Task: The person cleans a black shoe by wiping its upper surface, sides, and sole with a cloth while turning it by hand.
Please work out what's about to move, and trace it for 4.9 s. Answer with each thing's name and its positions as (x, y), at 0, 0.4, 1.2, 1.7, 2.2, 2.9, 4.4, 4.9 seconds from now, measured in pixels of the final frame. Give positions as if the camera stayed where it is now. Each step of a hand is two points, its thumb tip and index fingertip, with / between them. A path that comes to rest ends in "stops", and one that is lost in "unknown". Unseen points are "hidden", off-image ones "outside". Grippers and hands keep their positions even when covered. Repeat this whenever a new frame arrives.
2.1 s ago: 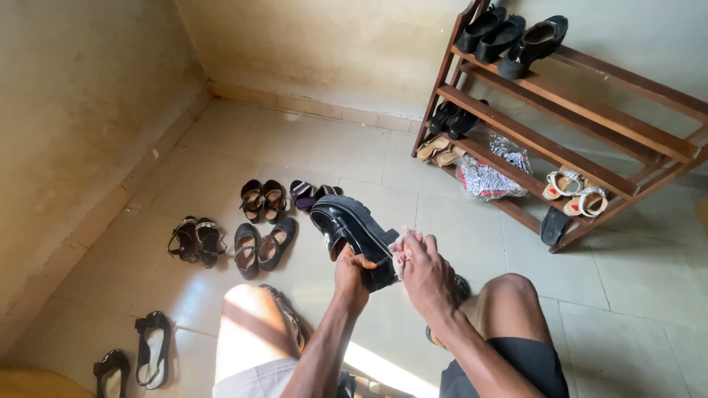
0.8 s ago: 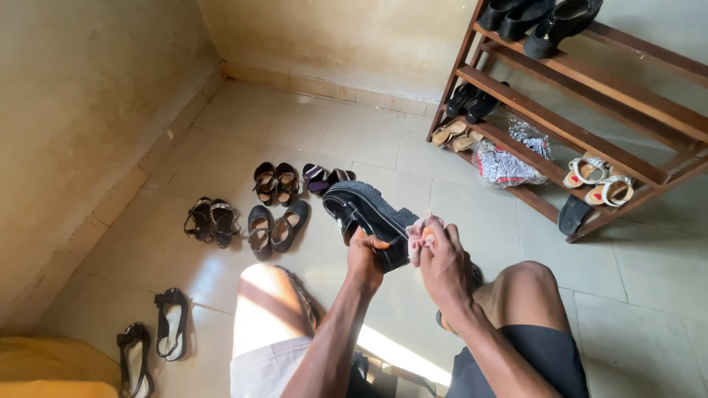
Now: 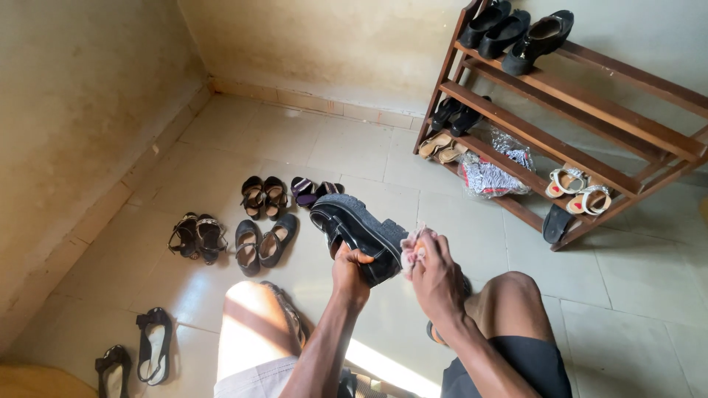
black chunky-soled loafer: (358, 235) (368, 238) (362, 245) (378, 257) (379, 248) (363, 246) (385, 239) (383, 234)
pink cleaning cloth: (413, 250) (421, 259) (417, 237) (404, 234) (417, 238) (406, 232) (400, 235) (395, 265)
left hand: (369, 259)/(364, 230) (380, 247)/(380, 240) (394, 263)/(388, 255) (372, 242)/(386, 243) (376, 254)/(378, 248) (381, 261)/(382, 257) (373, 229)/(382, 231) (367, 233)/(372, 231)
right hand: (420, 257)/(422, 232) (432, 256)/(428, 250) (415, 242)/(420, 235) (404, 250)/(403, 239) (420, 251)/(419, 239) (413, 235)/(412, 217) (402, 246)/(406, 237) (397, 263)/(398, 252)

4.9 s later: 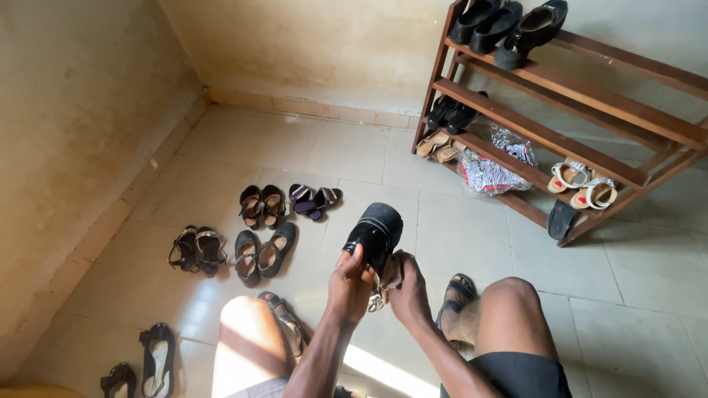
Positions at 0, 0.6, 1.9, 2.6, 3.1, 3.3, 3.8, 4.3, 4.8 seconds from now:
black chunky-soled loafer: (374, 245) (372, 233) (374, 270) (371, 273) (379, 285) (379, 282) (382, 282) (385, 285) (391, 290)
pink cleaning cloth: (388, 276) (386, 258) (367, 236) (360, 232) (360, 227) (356, 229) (368, 234) (379, 238) (381, 229)
left hand: (357, 245)/(362, 243) (375, 245)/(376, 244) (361, 249)/(370, 244) (356, 246)/(361, 243) (368, 252)/(373, 257) (364, 252)/(368, 256) (376, 257)/(381, 267) (386, 261)/(387, 270) (392, 255)/(391, 265)
right hand: (390, 274)/(392, 262) (390, 255)/(394, 243) (376, 241)/(374, 221) (368, 240)/(369, 222) (364, 231)/(372, 219) (366, 240)/(368, 225) (380, 248)/(379, 233) (386, 248)/(386, 230) (384, 234)/(389, 218)

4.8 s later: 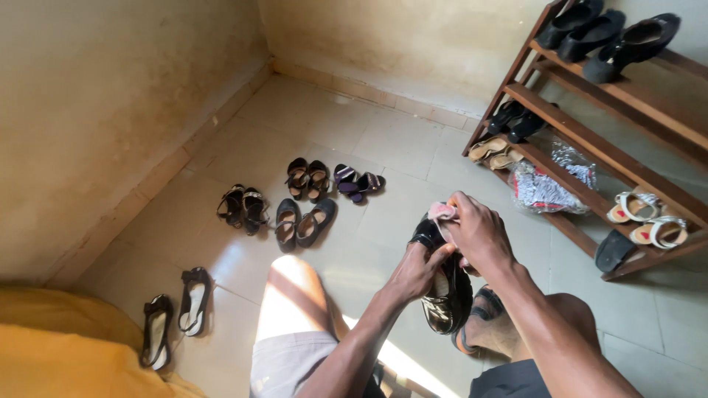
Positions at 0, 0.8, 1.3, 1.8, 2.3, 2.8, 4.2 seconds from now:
black chunky-soled loafer: (442, 276) (422, 189) (467, 198) (461, 214) (414, 231) (422, 234) (424, 235)
pink cleaning cloth: (444, 216) (462, 201) (507, 232) (510, 238) (462, 204) (446, 208) (449, 210)
left hand: (452, 243)/(445, 253) (404, 192)/(417, 185) (441, 201)/(462, 206) (459, 219)/(477, 228) (452, 238)/(451, 245) (459, 246)/(455, 259) (459, 249)/(457, 261)
right hand: (446, 221)/(454, 206) (472, 222)/(469, 196) (531, 208)/(528, 213) (534, 210)/(525, 201) (472, 211)/(472, 188) (456, 220)/(453, 197) (458, 216)/(452, 199)

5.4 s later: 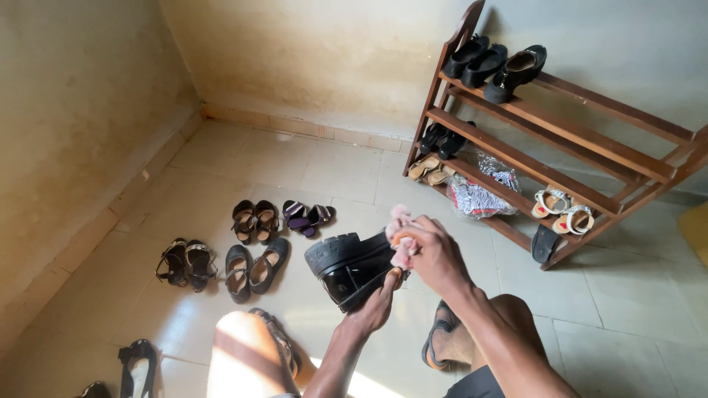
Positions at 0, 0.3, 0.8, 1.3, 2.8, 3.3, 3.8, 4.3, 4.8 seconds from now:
pink cleaning cloth: (402, 238) (383, 249) (377, 248) (397, 238) (386, 243) (443, 238) (412, 237) (431, 258) (425, 254)
left hand: (395, 271)/(397, 276) (395, 270)/(398, 262) (393, 271)/(396, 263) (398, 271)/(401, 275) (398, 281)/(401, 292) (393, 268)/(395, 268) (394, 272)/(394, 287) (378, 270)/(397, 278) (376, 276)/(391, 279)
right hand: (409, 252)/(398, 237) (406, 260)/(381, 245) (402, 262)/(377, 243) (414, 254)/(397, 241) (399, 246)/(381, 235) (449, 251)/(448, 230) (425, 254)/(412, 234) (425, 284)/(432, 253) (439, 279)/(424, 249)

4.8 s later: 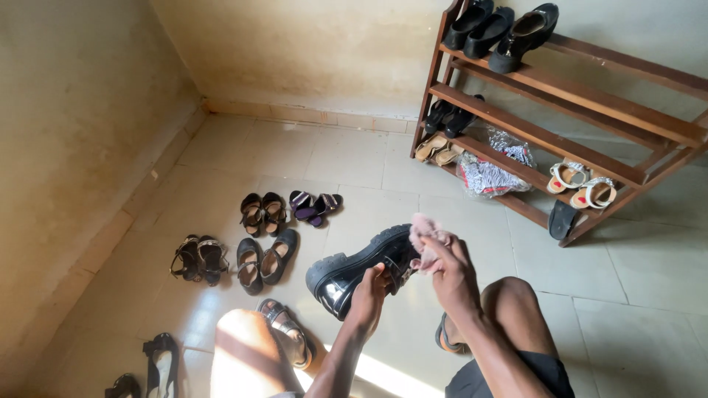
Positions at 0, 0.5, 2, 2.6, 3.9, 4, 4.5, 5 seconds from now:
black chunky-soled loafer: (365, 269) (377, 272) (384, 265) (381, 260) (379, 256) (380, 246) (406, 248) (450, 246)
pink cleaning cloth: (427, 241) (415, 250) (436, 250) (439, 255) (442, 243) (454, 229) (483, 232) (622, 280)
left hand: (378, 265)/(394, 267) (391, 268)/(408, 271) (378, 261)/(398, 257) (375, 258)/(395, 255) (386, 255)/(406, 254) (394, 246)/(412, 249) (440, 245)/(462, 249) (523, 295)/(529, 273)
right hand: (443, 266)/(426, 236) (432, 279)/(408, 250) (448, 276)/(435, 246) (443, 280)/(442, 245) (448, 268)/(440, 234) (453, 254)/(453, 216) (481, 267)/(476, 236) (572, 345)/(619, 284)

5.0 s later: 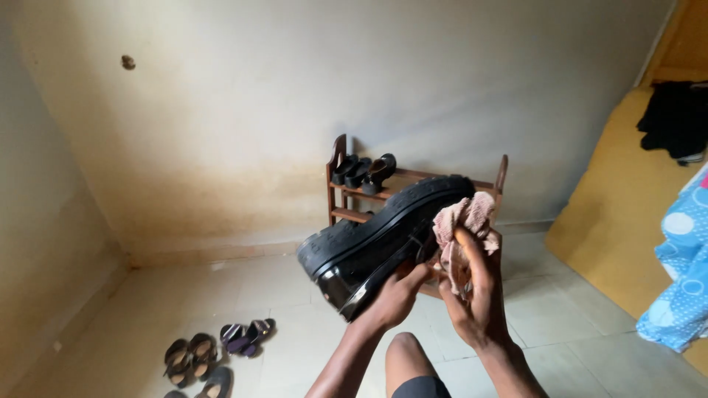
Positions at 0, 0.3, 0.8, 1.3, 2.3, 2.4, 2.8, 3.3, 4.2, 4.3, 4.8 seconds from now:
black chunky-soled loafer: (382, 241) (375, 244) (386, 249) (382, 250) (393, 244) (396, 245) (389, 255) (375, 257) (379, 242) (384, 235) (343, 238)
pink cleaning cloth: (462, 230) (434, 223) (433, 210) (425, 210) (446, 207) (418, 223) (427, 223) (425, 229) (409, 226) (428, 208) (363, 215)
left hand: (428, 263)/(436, 254) (431, 280)/(427, 248) (445, 284)/(442, 263) (437, 280)/(430, 252) (435, 271)/(442, 246) (440, 275)/(443, 259) (435, 282)/(438, 263) (420, 282)/(423, 260) (431, 265)/(426, 255) (430, 263)/(428, 246) (399, 251)/(392, 233)
right hand: (450, 278)/(459, 231) (438, 254)/(430, 230) (449, 236)/(430, 219) (457, 222)/(432, 212) (470, 227)/(452, 211) (455, 242)/(435, 230) (460, 233)/(440, 224) (449, 242)/(429, 233) (451, 240)/(420, 230) (458, 217)/(433, 205) (398, 227)/(370, 222)

